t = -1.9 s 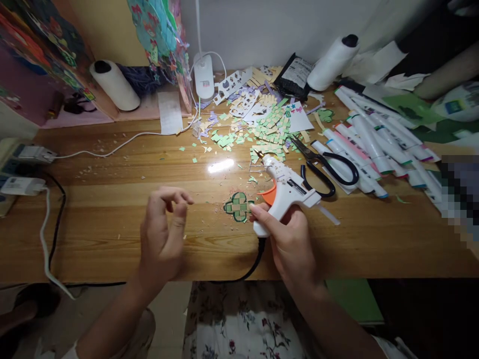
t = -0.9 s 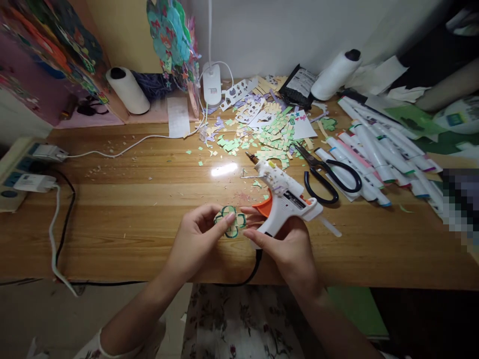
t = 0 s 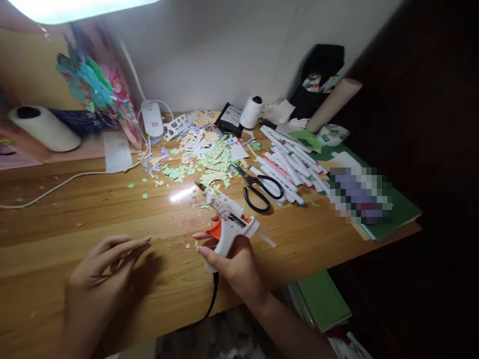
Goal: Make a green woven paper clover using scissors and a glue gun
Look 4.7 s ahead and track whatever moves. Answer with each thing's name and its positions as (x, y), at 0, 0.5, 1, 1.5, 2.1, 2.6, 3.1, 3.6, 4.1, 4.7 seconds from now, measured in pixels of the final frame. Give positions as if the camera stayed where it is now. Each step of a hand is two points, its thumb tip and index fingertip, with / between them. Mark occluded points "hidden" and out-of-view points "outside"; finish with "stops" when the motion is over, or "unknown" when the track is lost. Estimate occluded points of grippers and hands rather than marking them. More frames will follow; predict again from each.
green woven paper clover: (148, 241) (145, 255) stops
white glue gun with orange trigger: (230, 221) (224, 231) (210, 252) (207, 263) (197, 268) (189, 267) stops
left hand: (146, 250)/(150, 242) (130, 273)/(148, 254) (144, 272)/(147, 263) (145, 276)/(147, 262) (140, 273)/(146, 265) stops
right hand: (200, 248)/(207, 228) (199, 254)/(206, 241) (189, 275)/(194, 273) (190, 285)/(194, 302) (180, 291)/(183, 302) (171, 291)/(188, 331) (171, 289)/(187, 325) (171, 292)/(180, 303) (171, 288)/(186, 325) (171, 291)/(175, 298)

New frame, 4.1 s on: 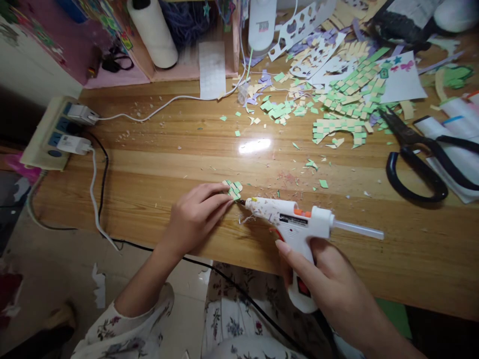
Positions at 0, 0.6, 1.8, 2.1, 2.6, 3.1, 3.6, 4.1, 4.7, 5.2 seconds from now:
green woven paper clover: (234, 189) (234, 190) (236, 190) (234, 192) (234, 192) (230, 194) (229, 192) (227, 199) (255, 227) (247, 225)
white glue gun with orange trigger: (295, 223) (296, 226) (323, 231) (321, 230) (323, 226) (331, 230) (332, 224) (360, 214) (359, 210) (375, 208)
left hand: (228, 205)/(233, 200) (230, 206)/(233, 200) (233, 199)/(234, 201) (233, 197)/(234, 200) (235, 196)/(234, 200) (222, 186)/(230, 187) (232, 195)/(225, 174) (237, 204)/(230, 205) (263, 232)/(250, 236) (257, 230)/(247, 235)
right hand: (276, 238)/(290, 279) (275, 240)/(267, 244) (297, 242)/(288, 245) (297, 242)/(287, 243) (299, 240)/(287, 242) (306, 241)/(289, 249) (306, 243)/(287, 272) (297, 231)/(296, 229) (278, 226)/(281, 231) (291, 219)/(294, 226)

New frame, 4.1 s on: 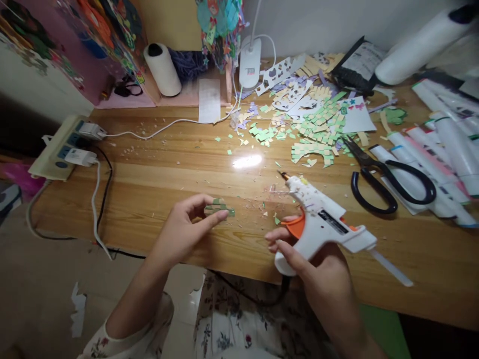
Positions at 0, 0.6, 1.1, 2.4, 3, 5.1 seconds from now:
green woven paper clover: (219, 208) (241, 233) (235, 231) (258, 253) (258, 258) (243, 202)
left hand: (227, 212)/(221, 214) (248, 238)/(238, 241) (243, 235)/(235, 240) unknown
right hand: (275, 236)/(276, 235) (260, 231)/(262, 236) (271, 225)/(274, 232) (270, 242)/(277, 245) (266, 252)/(277, 227) unknown

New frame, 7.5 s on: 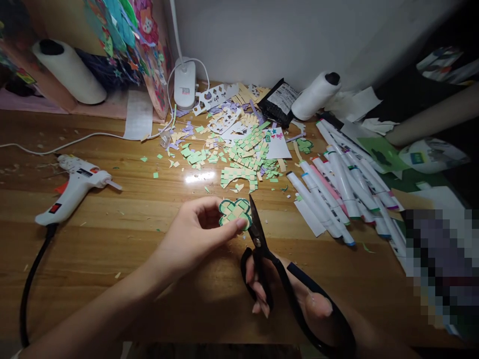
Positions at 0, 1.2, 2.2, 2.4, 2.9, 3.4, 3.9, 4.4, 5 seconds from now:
green woven paper clover: (235, 214) (231, 216) (254, 230) (249, 228) (244, 228) (235, 233) (232, 229) (249, 232) (150, 234)
black scissors: (268, 261) (269, 269) hidden hidden hidden hidden (289, 257) (304, 199) (298, 201)
left hand: (250, 221)/(242, 225) (245, 224)/(237, 228) (255, 227)/(250, 246) (252, 223)/(244, 247) (249, 222)/(240, 244) (242, 221)/(232, 245) (241, 223)/(230, 241) (263, 246)/(253, 248) (146, 231)/(138, 245)
right hand: (327, 301)/(251, 283) (317, 318)/(259, 291) unknown

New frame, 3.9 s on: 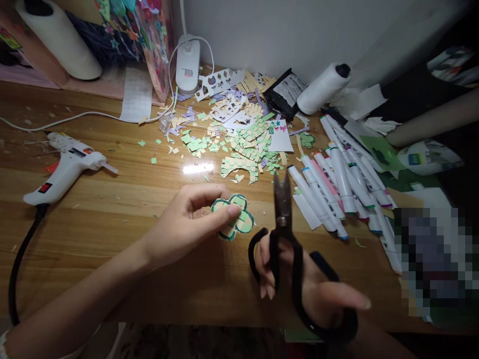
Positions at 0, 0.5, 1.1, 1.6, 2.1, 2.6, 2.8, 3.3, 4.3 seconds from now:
green woven paper clover: (232, 216) (248, 220) (146, 219) (141, 221) (141, 221) (143, 225) (144, 224) (138, 230) (143, 236)
white glue gun with orange trigger: (72, 161) (72, 161) (72, 161) (74, 166) (208, 222) (229, 238) (233, 245) (233, 251) (215, 278)
black scissors: (287, 245) (301, 191) stops
left hand: (242, 209)/(230, 227) (263, 233)/(252, 235) (142, 215)/(133, 230) (58, 200)/(43, 204) (148, 314)/(154, 286) (147, 231)/(145, 217) (147, 235)/(147, 216) (135, 229)/(136, 215) (145, 250)/(144, 254)
right hand: (358, 290)/(265, 263) (294, 198)/(302, 191) (288, 199)/(303, 188) (254, 238)/(254, 223) (178, 257)/(174, 246) (199, 267)/(196, 282) (206, 264)/(202, 282) (207, 270)/(201, 275) (189, 291)/(190, 323)

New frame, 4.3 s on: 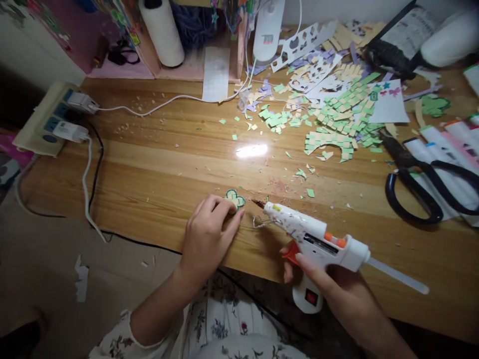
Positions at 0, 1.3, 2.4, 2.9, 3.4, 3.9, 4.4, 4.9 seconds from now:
white glue gun with orange trigger: (317, 245) (301, 233) (299, 233) (297, 231) (299, 230) (312, 237) (320, 241) (319, 241)
right hand: (293, 251)/(290, 279) (281, 244)/(283, 265) (281, 243)/(274, 251) (279, 243)/(289, 272) (281, 238)/(282, 261) (293, 243)/(286, 260) (301, 245)/(290, 252) (302, 247)/(287, 251)

